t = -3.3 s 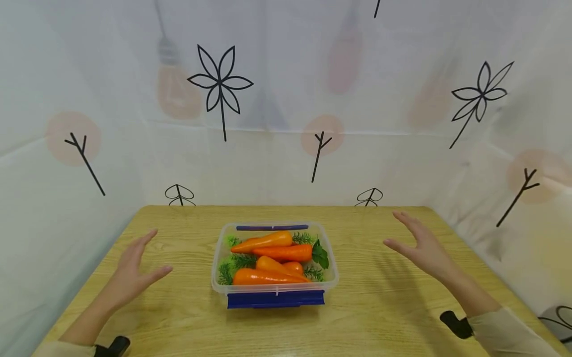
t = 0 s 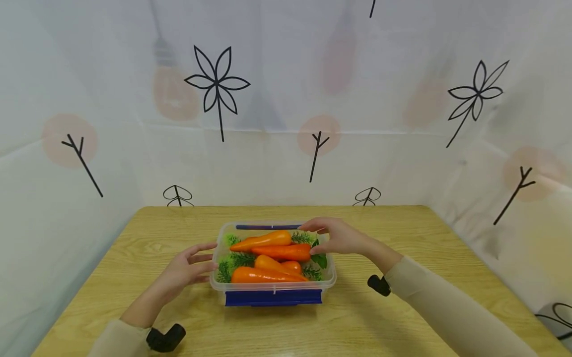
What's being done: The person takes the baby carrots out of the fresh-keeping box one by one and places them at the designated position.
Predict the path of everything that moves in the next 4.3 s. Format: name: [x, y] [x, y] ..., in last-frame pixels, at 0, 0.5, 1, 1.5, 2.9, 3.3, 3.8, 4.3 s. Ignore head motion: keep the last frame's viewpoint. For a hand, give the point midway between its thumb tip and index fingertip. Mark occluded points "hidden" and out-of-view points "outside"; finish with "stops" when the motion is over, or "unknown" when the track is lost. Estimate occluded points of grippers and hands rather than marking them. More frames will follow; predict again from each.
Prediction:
red-orange carrot with broad leaves: [287, 253] [287, 253] [286, 252] [286, 252] [301, 223] [319, 217] [332, 221] [342, 225]
right hand: [313, 241] [306, 248] [304, 256] [302, 256] [319, 231] [334, 227] [345, 230] [355, 234]

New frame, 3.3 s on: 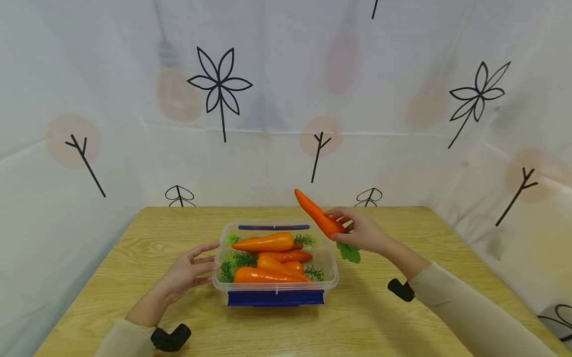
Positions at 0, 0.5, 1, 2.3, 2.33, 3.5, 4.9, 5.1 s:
red-orange carrot with broad leaves: [321, 217] [335, 221] [345, 226] [349, 243] [349, 244] [336, 244] stops
right hand: [336, 227] [347, 230] [357, 234] [359, 247] [359, 248] [359, 234] [330, 212] [323, 211]

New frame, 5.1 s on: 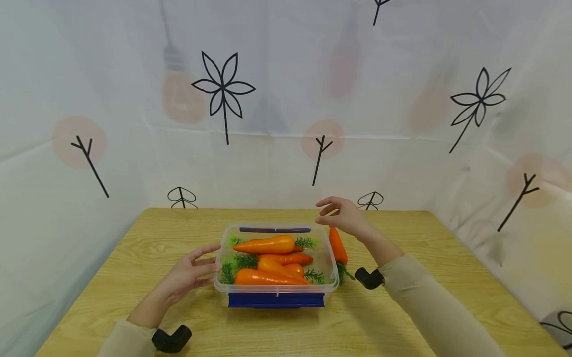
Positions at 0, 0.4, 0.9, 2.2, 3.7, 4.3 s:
orange carrot with feathery leaves: [269, 245] [269, 245] [269, 245] [268, 247] [284, 220] [310, 212]
right hand: [324, 214] [311, 216] [293, 218] [280, 250] [293, 225] [318, 213]

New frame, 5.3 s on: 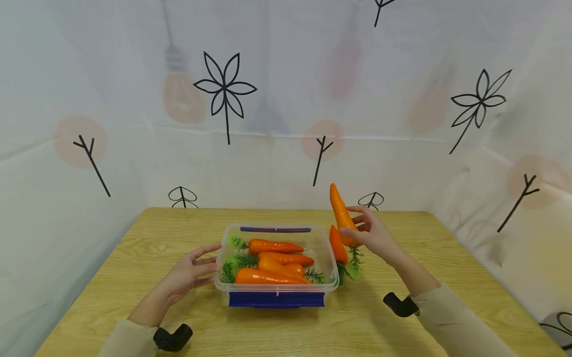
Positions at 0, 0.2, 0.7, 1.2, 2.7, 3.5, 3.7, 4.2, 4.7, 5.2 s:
orange carrot with feathery leaves: [343, 217] [348, 221] [355, 228] [356, 238] [348, 243] stops
right hand: [351, 220] [356, 223] [365, 231] [365, 239] [362, 237] [348, 220] [342, 218] [327, 214] [309, 214] [287, 224]

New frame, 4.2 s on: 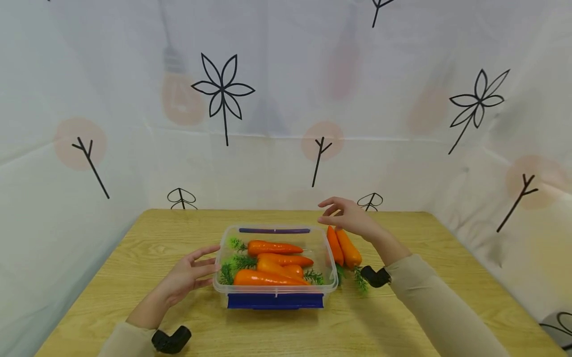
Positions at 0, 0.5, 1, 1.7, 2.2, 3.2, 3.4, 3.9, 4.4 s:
orange carrot with feathery leaves: [277, 270] [277, 270] [277, 270] [277, 270] [277, 270] [281, 266] [282, 260] [292, 247] [303, 240]
right hand: [326, 215] [308, 215] [286, 225] [275, 263] [274, 270] [276, 258] [277, 252] [287, 236] [302, 226]

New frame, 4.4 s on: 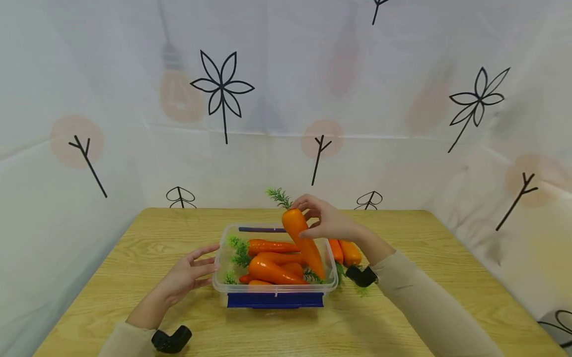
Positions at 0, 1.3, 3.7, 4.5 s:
orange carrot with feathery leaves: [303, 239] [350, 237] [366, 245] [366, 245]
right hand: [302, 225] [356, 218] [370, 225] [362, 209]

